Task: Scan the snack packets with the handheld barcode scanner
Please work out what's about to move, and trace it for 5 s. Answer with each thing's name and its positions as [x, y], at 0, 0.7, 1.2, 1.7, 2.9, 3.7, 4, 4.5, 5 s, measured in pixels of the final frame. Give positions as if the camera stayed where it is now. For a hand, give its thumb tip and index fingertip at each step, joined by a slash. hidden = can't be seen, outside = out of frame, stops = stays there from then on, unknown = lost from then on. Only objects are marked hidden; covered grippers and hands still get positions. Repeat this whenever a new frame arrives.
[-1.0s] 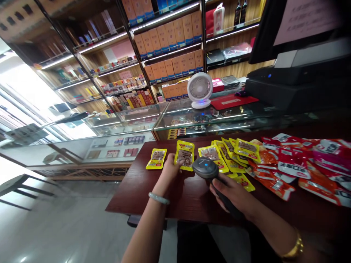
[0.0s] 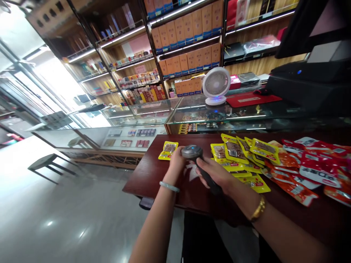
black handheld barcode scanner: [197, 159] [196, 156] [229, 160] [274, 158] [254, 158] [210, 168] [217, 166] [248, 159] [236, 159]
yellow snack packet: [234, 150] [234, 150] [234, 150] [234, 150] [234, 150] [234, 150] [234, 150] [220, 153] [209, 155]
yellow snack packet: [168, 150] [176, 152] [202, 151] [226, 147] [218, 139] [175, 149] [176, 147] [175, 150] [175, 150]
left hand: [187, 153]/[188, 149] [176, 158]/[169, 156] [201, 157]/[193, 151] [240, 151]/[233, 134] [208, 141]/[207, 143] [171, 148]/[169, 151] [181, 148]/[178, 149] [212, 152]/[208, 152] [200, 154]/[196, 155]
right hand: [196, 158]/[197, 165] [194, 155]/[196, 163] [231, 162]/[231, 172] [274, 158]/[268, 167] [255, 160]/[252, 168] [209, 167]/[211, 176] [219, 167]/[218, 176] [248, 159]/[244, 167] [238, 159]/[233, 167]

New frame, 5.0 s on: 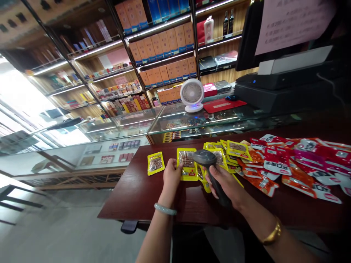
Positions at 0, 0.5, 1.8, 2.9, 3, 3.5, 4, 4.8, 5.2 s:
black handheld barcode scanner: [209, 165] [205, 173] [220, 166] [221, 170] [227, 169] [223, 177] [203, 184] [229, 174] [228, 176]
yellow snack packet: [187, 164] [156, 162] [165, 156] stops
yellow snack packet: [217, 157] [217, 157] [200, 162] [159, 181] stops
yellow snack packet: hidden hidden hidden [207, 167] [211, 167] [200, 159] [172, 164] [157, 167] [157, 167]
left hand: [181, 163]/[177, 165] [151, 161]/[146, 160] [192, 168]/[189, 169] [192, 174]/[189, 177] [203, 173]/[200, 176] [192, 168]/[192, 165] [163, 173]/[162, 170] [199, 177]/[194, 181] [188, 176]/[187, 179]
right hand: [210, 166]/[208, 173] [205, 174]/[206, 182] [223, 168]/[219, 175] [222, 173]/[222, 182] [228, 172]/[229, 183] [224, 180]/[225, 187] [205, 188]/[206, 193] [231, 176]/[232, 186] [230, 179]/[230, 187]

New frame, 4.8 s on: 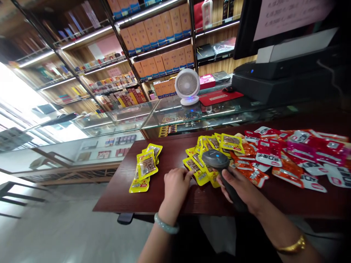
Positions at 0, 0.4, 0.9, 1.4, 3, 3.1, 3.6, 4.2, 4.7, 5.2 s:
black handheld barcode scanner: [220, 167] [218, 170] [195, 174] [188, 177] [214, 168] [215, 168] [194, 179] [193, 176] [219, 166] [226, 165]
yellow snack packet: [195, 168] [189, 170] [177, 174] [153, 165] stops
yellow snack packet: hidden hidden hidden [193, 160] [194, 160] [189, 160] [175, 160] [160, 157] [169, 154] [169, 154]
yellow snack packet: hidden hidden hidden hidden hidden hidden hidden hidden [210, 169] [202, 165]
left hand: [191, 170]/[187, 175] [181, 170]/[180, 173] [169, 175]/[169, 179] [146, 169]/[146, 171] [191, 160]/[187, 153] [185, 159]/[180, 152] [171, 161]/[166, 153] [148, 156]/[137, 153] [193, 160]/[190, 158] [186, 157]/[186, 157]
right hand: [221, 170]/[222, 178] [220, 172]/[220, 180] [196, 176]/[198, 182] [188, 179]/[189, 184] [214, 170]/[215, 178] [215, 169]/[216, 177] [194, 180]/[195, 186] [193, 179]/[195, 185] [220, 167]/[218, 174] [226, 167]/[226, 174]

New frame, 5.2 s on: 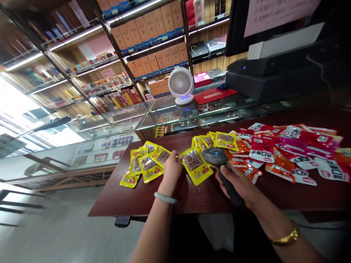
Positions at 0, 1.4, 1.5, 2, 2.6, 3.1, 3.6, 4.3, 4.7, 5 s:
black handheld barcode scanner: [219, 164] [206, 167] [208, 167] [213, 167] [203, 169] [197, 168] [203, 169] [217, 165] [210, 166] [203, 165]
yellow snack packet: [196, 165] [146, 158] [147, 160] [147, 160] [147, 160] [147, 160] hidden hidden hidden hidden
yellow snack packet: hidden hidden [197, 145] [197, 144] [178, 157] [170, 161] [149, 157] stops
yellow snack packet: hidden hidden hidden hidden hidden hidden hidden [197, 154] [185, 164] [181, 166]
left hand: [182, 157]/[181, 157] [171, 162]/[171, 154] [172, 160]/[171, 153] [193, 149]/[190, 151] [171, 161]/[168, 164] [163, 165]/[161, 169] [157, 159]/[153, 157] [193, 160]/[189, 160] [181, 170]/[175, 166] [176, 173]/[171, 170]
right hand: [219, 166]/[220, 173] [207, 168]/[207, 176] [208, 168]/[209, 175] [214, 169]/[215, 177] [204, 171]/[204, 178] [199, 168]/[198, 175] [203, 170]/[204, 177] [218, 166]/[217, 174] [211, 167]/[210, 175] [205, 167]/[205, 174]

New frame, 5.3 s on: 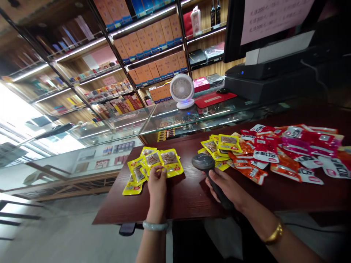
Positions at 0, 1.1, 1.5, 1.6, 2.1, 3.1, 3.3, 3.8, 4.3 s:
black handheld barcode scanner: [208, 169] [235, 165] [231, 166] [226, 167] [216, 169] [237, 163] [235, 164] [223, 165] [226, 165]
yellow snack packet: [171, 162] [164, 159] [164, 159] [164, 159] [164, 159] [164, 159] [164, 159] [164, 159] hidden
yellow snack packet: hidden [210, 156] [201, 164] [198, 166] [181, 163] stops
yellow snack packet: [211, 147] [211, 147] [211, 147] [211, 147] [211, 147] [209, 145] [206, 150] [200, 162] [162, 158]
left hand: [166, 170]/[163, 169] [210, 160]/[205, 156] [197, 167]/[190, 162] [193, 169]/[187, 165] [176, 167]/[170, 164] [211, 153]/[204, 149] unknown
right hand: [209, 170]/[208, 178] [237, 166]/[234, 175] [233, 166]/[232, 176] [228, 167]/[227, 177] [218, 170]/[217, 178] [238, 164]/[236, 173] [238, 164]/[235, 174] [226, 165]/[225, 175] [229, 165]/[224, 173]

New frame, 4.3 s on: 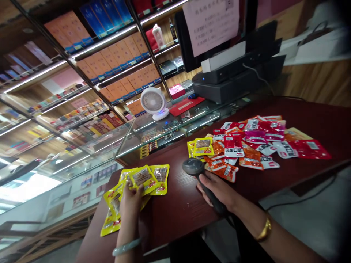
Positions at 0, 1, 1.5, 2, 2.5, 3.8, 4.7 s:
black handheld barcode scanner: [199, 174] [228, 160] [215, 163] [185, 181] [183, 183] [215, 163] [189, 179]
yellow snack packet: [203, 146] [202, 146] [192, 162] [146, 176] [149, 180] [163, 180] [163, 180]
yellow snack packet: hidden hidden [197, 151] [197, 151] [197, 151] [192, 156] [154, 166]
left hand: [142, 184]/[131, 181] [196, 154]/[193, 156] [187, 169]/[182, 171] [146, 182]/[139, 189] [140, 187]/[133, 194] [188, 162]/[185, 162] [149, 174]/[150, 174]
right hand: [199, 174]/[199, 181] [230, 159]/[228, 169] [216, 162]/[213, 170] [185, 182]/[188, 189] [183, 184]/[187, 192] [215, 164]/[213, 171] [190, 180]/[194, 188]

